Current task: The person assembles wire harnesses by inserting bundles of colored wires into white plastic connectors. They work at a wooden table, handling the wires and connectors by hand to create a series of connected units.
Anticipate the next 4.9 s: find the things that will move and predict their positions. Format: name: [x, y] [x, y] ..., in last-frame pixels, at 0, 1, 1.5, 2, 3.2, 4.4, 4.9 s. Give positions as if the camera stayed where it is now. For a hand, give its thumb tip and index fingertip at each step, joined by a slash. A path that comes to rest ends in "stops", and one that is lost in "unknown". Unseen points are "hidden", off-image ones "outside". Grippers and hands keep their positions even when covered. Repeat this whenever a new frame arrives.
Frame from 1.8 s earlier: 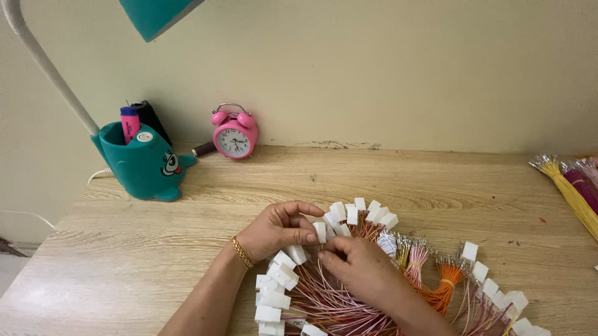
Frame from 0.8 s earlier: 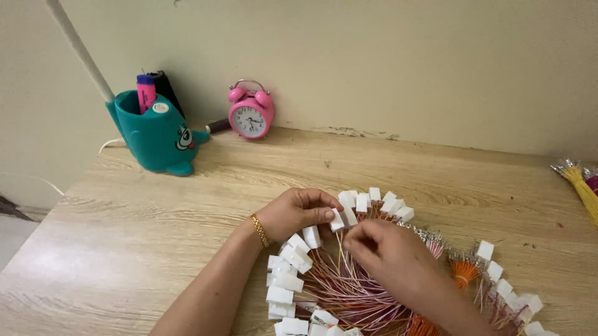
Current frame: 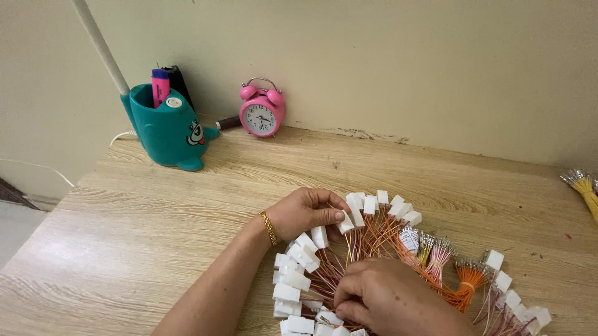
left hand: [343, 215]/[348, 216] [344, 213]/[345, 213] [342, 212]/[346, 214] [344, 212]/[345, 216] [345, 217]/[345, 216] [346, 221]/[348, 217] [341, 228]/[353, 211]
right hand: [336, 313]/[340, 311] [349, 256]/[349, 272] [364, 249]/[365, 259] [362, 247]/[366, 257] [360, 239]/[356, 251] [355, 236]/[357, 245] [335, 255]/[338, 253]

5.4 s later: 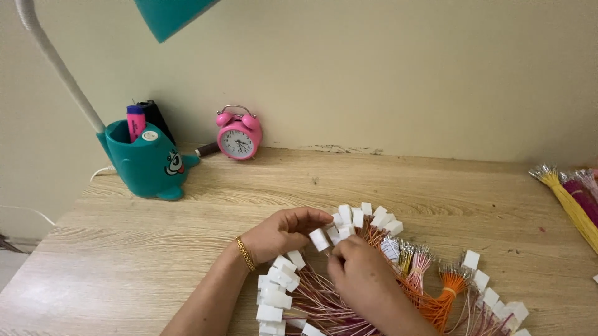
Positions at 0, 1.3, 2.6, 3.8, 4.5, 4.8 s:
left hand: [305, 245]/[330, 222] [322, 236]/[330, 233] [323, 236]/[327, 234] [323, 236]/[327, 233] [323, 236]/[327, 234] [324, 238]/[336, 226]
right hand: [331, 257]/[332, 265] [337, 278]/[336, 287] [332, 287]/[331, 284] [328, 289]/[334, 298] [336, 266]/[335, 272] [345, 240]/[349, 253]

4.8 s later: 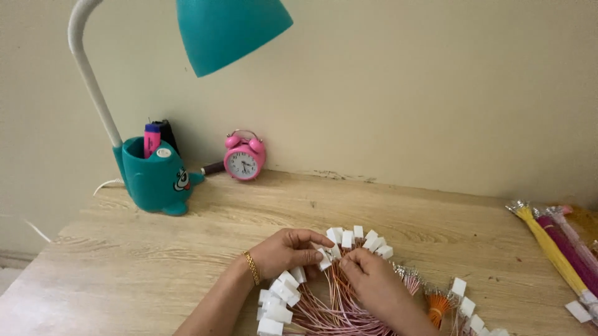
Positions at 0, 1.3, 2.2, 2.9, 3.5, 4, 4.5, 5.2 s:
left hand: [322, 258]/[333, 247] [319, 255]/[326, 253] [318, 254]/[324, 253] [320, 255]/[325, 255] [319, 256]/[324, 254] [316, 257]/[321, 254] [320, 260]/[324, 256] [318, 256]/[328, 248]
right hand: [341, 261]/[344, 274] [327, 299]/[317, 304] [342, 285]/[344, 291] [338, 279]/[339, 293] [333, 276]/[330, 288] [335, 274]/[334, 285] [332, 274]/[333, 285] [318, 285]/[308, 281]

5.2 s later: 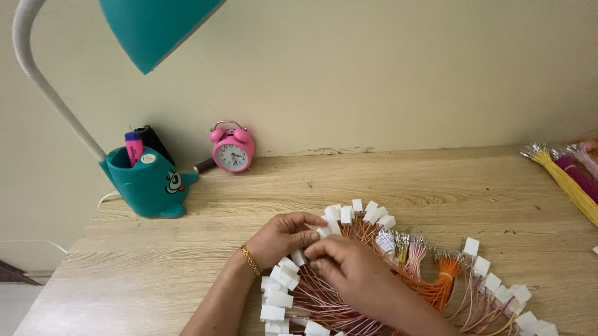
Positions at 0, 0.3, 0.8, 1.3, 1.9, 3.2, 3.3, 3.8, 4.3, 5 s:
white plastic connector with wires: [298, 257] [298, 257] [298, 257] [296, 253] [308, 238] [314, 237] [313, 237] [316, 235] [317, 236] [318, 239]
left hand: [317, 236]/[327, 226] [313, 241]/[326, 223] [299, 247]/[324, 224] [302, 242]/[320, 220] [309, 243]/[318, 217] [315, 239]/[318, 227] [314, 238]/[318, 226] [312, 242]/[325, 224] [313, 242]/[322, 226] [315, 245]/[321, 232]
right hand: [316, 265]/[307, 263] [320, 275]/[317, 274] [324, 272]/[331, 282] [325, 270]/[328, 273] [325, 261]/[324, 271] [317, 325]/[322, 319] [317, 316]/[322, 315] [333, 259]/[336, 273] [334, 254]/[341, 272] [330, 250]/[333, 264]

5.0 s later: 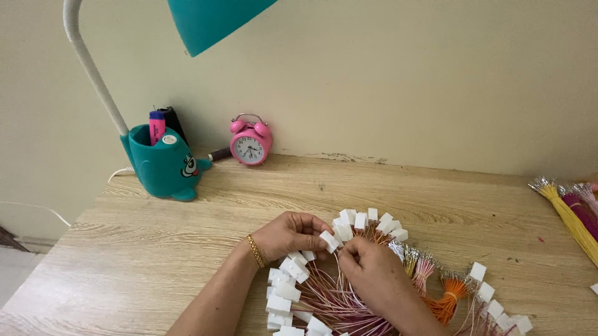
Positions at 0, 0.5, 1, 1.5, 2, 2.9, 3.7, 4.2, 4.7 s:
white plastic connector with wires: [329, 242] [328, 243] [329, 244] [329, 237] [343, 232] hidden hidden hidden hidden
left hand: [325, 246]/[331, 235] [324, 248]/[331, 239] [325, 249]/[332, 238] [326, 244]/[337, 226] [323, 241]/[332, 224] [321, 241]/[330, 224] [316, 239]/[330, 223] [308, 238]/[327, 227] [315, 222]/[317, 204]
right hand: [341, 253]/[343, 268] [340, 252]/[343, 268] [343, 260]/[343, 272] [326, 269]/[315, 264] [354, 258]/[339, 242] [341, 243]/[353, 252] [335, 271]/[343, 271] [334, 255]/[345, 249] [337, 247]/[343, 242]

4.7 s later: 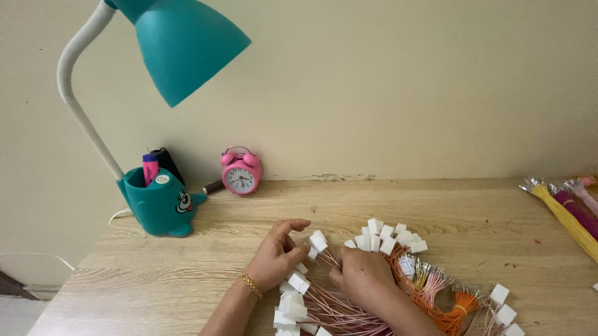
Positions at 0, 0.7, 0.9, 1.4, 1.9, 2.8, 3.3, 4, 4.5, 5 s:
white plastic connector with wires: [319, 241] [320, 241] [317, 246] [305, 247] [308, 249] [316, 239] stops
left hand: [307, 246]/[308, 227] [316, 233]/[315, 214] [315, 238]/[318, 217] [319, 250]/[323, 242] [313, 258]/[322, 242] [316, 235]/[326, 236] [315, 237]/[324, 241] [317, 238]/[322, 248] stops
right hand: [332, 269]/[338, 263] [330, 267]/[340, 266] [332, 268]/[339, 268] [342, 255]/[341, 259] [333, 263]/[342, 269] [336, 269]/[338, 273] [358, 322]/[357, 329] outside outside [394, 331]/[394, 332]

